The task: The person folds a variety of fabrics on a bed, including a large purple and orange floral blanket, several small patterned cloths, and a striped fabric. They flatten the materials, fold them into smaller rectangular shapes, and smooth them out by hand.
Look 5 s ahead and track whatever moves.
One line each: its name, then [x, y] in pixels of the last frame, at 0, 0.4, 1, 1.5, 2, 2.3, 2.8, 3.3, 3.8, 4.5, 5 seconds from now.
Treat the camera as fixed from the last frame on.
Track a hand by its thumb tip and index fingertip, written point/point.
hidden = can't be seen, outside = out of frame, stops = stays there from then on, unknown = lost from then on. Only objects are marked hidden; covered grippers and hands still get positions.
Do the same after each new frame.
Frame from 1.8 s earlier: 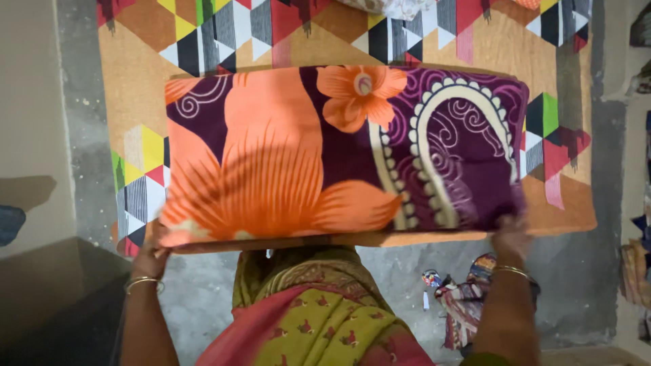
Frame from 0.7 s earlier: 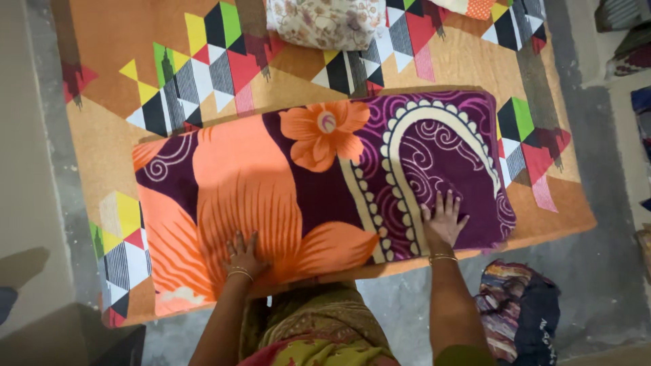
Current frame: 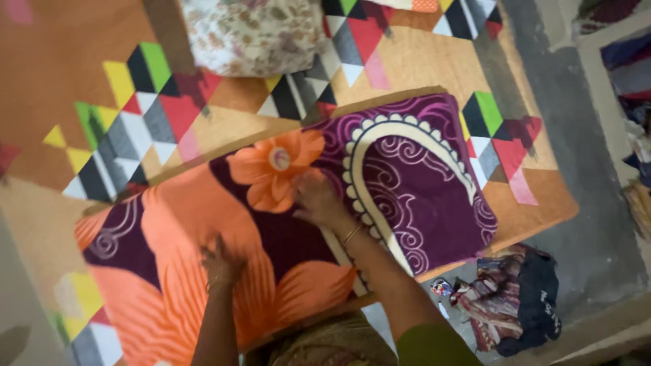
left hand: [247, 258]/[214, 233] [247, 260]/[215, 236] [247, 256]/[215, 233] [229, 277]/[198, 267] [231, 286]/[203, 274] [211, 312]/[184, 300] [242, 284]/[206, 274] [326, 268]/[298, 226] [325, 266]/[296, 228] [430, 221]/[393, 197] [442, 225]/[399, 197]
right hand: [299, 215]/[293, 196] [408, 131]/[429, 110] [466, 183]/[480, 180] [414, 210]/[432, 190] [278, 232]/[288, 209] [233, 283]/[231, 258] [353, 245]/[367, 221] [421, 240]/[428, 214] [351, 269]/[341, 248] [413, 181]/[407, 151] [423, 179]/[414, 150]

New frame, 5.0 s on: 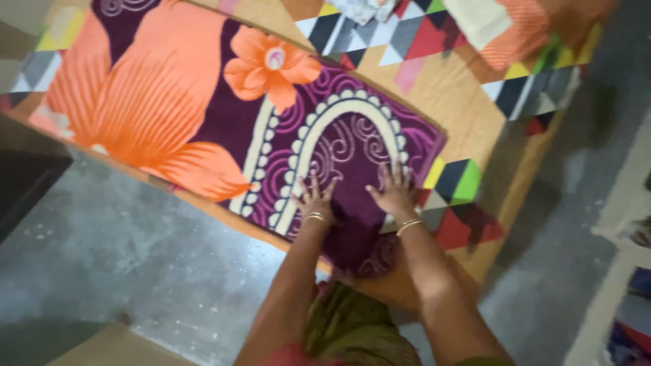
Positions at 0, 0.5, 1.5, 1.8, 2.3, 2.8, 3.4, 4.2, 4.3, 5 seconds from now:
orange polka-dot and cream cloth: [496, 24] [496, 24] [496, 24] [496, 24] [496, 24] [496, 24] [501, 0] [580, 34] [585, 42] [580, 78]
left hand: [344, 227]/[335, 176] [362, 226]/[335, 200] [385, 226]/[335, 205] [386, 225]/[335, 205] [388, 227]/[338, 207] [389, 229]/[337, 207] [429, 214]/[391, 223] [578, 11]/[553, 6] [591, 6]/outside [594, 49]/[575, 32]
right hand: [367, 186]/[384, 160] [370, 184]/[386, 157] [404, 214]/[388, 171] [406, 215]/[388, 171] [411, 217]/[391, 172] [437, 198]/[405, 177] [517, 53]/[510, 43] outside outside [577, 31]/[567, 27]

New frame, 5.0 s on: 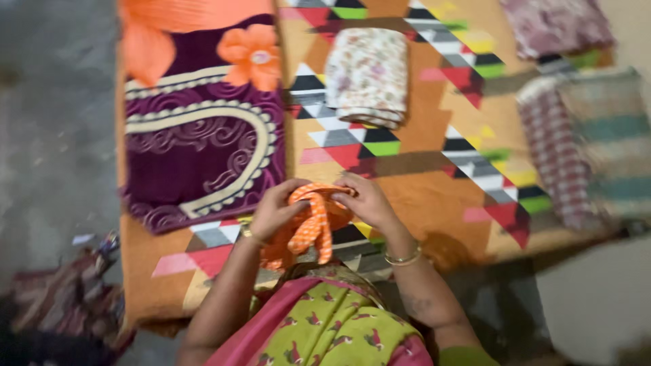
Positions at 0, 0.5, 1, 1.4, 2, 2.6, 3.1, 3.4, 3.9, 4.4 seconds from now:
orange polka-dot and cream cloth: [308, 219] [326, 190] [348, 177] [319, 228] [318, 154] [317, 154] [318, 169] [309, 180] [310, 205] [293, 205]
left hand: [312, 202]/[317, 185] [282, 190]/[285, 185] [312, 214]/[313, 188] [199, 230]/[212, 226] [299, 135]/[319, 126] [286, 153]/[314, 135] [177, 122]/[213, 118] [280, 164]/[311, 151] [282, 211]/[308, 184] [263, 204]/[289, 180]
right hand: [334, 197]/[335, 191] [374, 150]/[374, 141] [399, 140]/[400, 132] [452, 205]/[459, 198] [326, 148]/[336, 136] [321, 176]/[320, 169] [440, 155]/[449, 146] [325, 198]/[326, 190] [366, 166]/[353, 160] [345, 188]/[342, 179]

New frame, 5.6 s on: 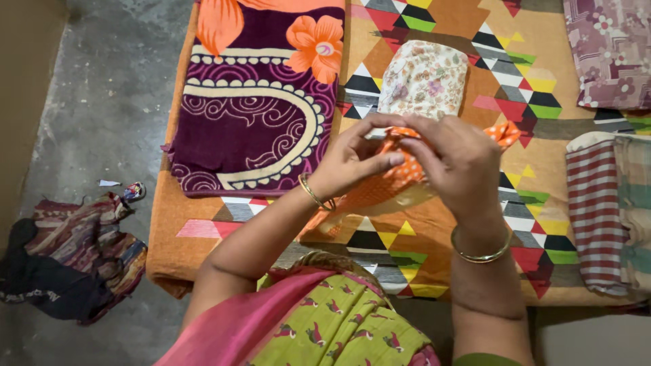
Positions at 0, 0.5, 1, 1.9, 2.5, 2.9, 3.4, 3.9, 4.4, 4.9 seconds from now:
orange polka-dot and cream cloth: [392, 178] [418, 171] [443, 165] [447, 168] [470, 160] [471, 171] [496, 190] [499, 187] [423, 178] [408, 234]
left hand: [391, 157]/[400, 130] [353, 186]/[353, 172] [366, 210]/[362, 196] [368, 188]/[357, 167] [373, 205]/[373, 200] [378, 213]/[382, 205] [370, 215]/[371, 206] [316, 187]/[320, 180] [247, 147]/[247, 130] [247, 197]/[250, 188]
right hand: [406, 150]/[408, 108] [480, 120]/[490, 110] [507, 121]/[518, 118] [549, 126]/[569, 120] [566, 114]/[578, 115] [584, 129]/[593, 135] [624, 180]/[623, 171] outside [602, 187]/[617, 185] [588, 252]/[593, 247]

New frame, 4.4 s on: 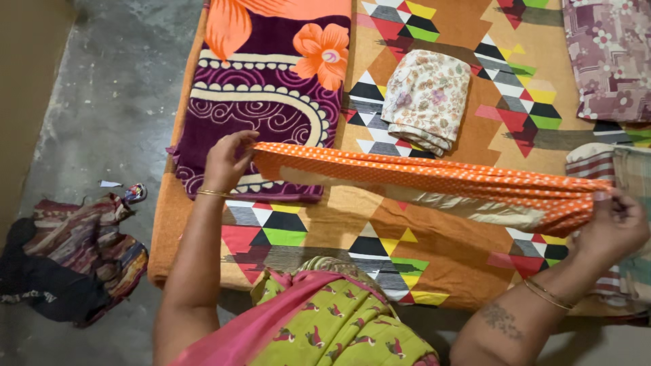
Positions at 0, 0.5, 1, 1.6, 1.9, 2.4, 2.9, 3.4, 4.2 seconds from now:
orange polka-dot and cream cloth: [427, 185] [412, 240] [447, 193] [418, 222] [420, 223] [420, 223] [418, 224] [413, 233] [420, 228]
left hand: [254, 151]/[255, 135] [253, 201]/[256, 193] [356, 172]/[353, 166] [335, 243]/[334, 244] [394, 227]/[383, 213] [397, 238]/[386, 218] [347, 232]/[327, 230] [336, 238]/[320, 232] [390, 216]/[380, 198]
right hand: [602, 197]/[617, 196] [589, 261]/[594, 256] [555, 218]/[558, 212] [514, 244]/[516, 241] [423, 227]/[426, 212] [468, 216]/[480, 204] [496, 244]/[497, 246] [489, 258]/[493, 261] [452, 224]/[461, 210]

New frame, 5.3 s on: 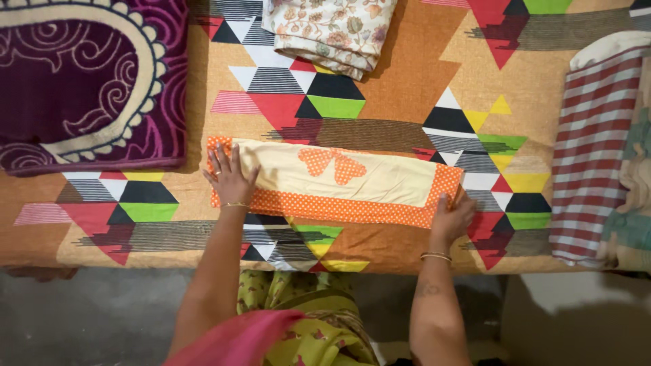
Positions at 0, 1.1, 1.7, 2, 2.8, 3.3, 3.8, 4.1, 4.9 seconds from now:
orange polka-dot and cream cloth: [336, 183] [301, 179] [300, 179] [300, 180] [298, 179] [298, 180] [281, 178] [280, 179] [341, 181]
left hand: [260, 169]/[237, 147] [328, 189]/[320, 169] [233, 172]/[193, 160] [233, 174]/[207, 166] [221, 172]/[209, 166] [210, 170]/[200, 164] [232, 165]/[235, 161] [227, 174]/[223, 175] [229, 174]/[211, 166]
right hand: [438, 195]/[460, 193] [327, 188]/[328, 167] [314, 189]/[318, 165] [315, 191]/[318, 167] [306, 189]/[322, 175] [320, 179]/[325, 166] [246, 197]/[248, 179] [297, 185]/[300, 179] [463, 188]/[476, 181]

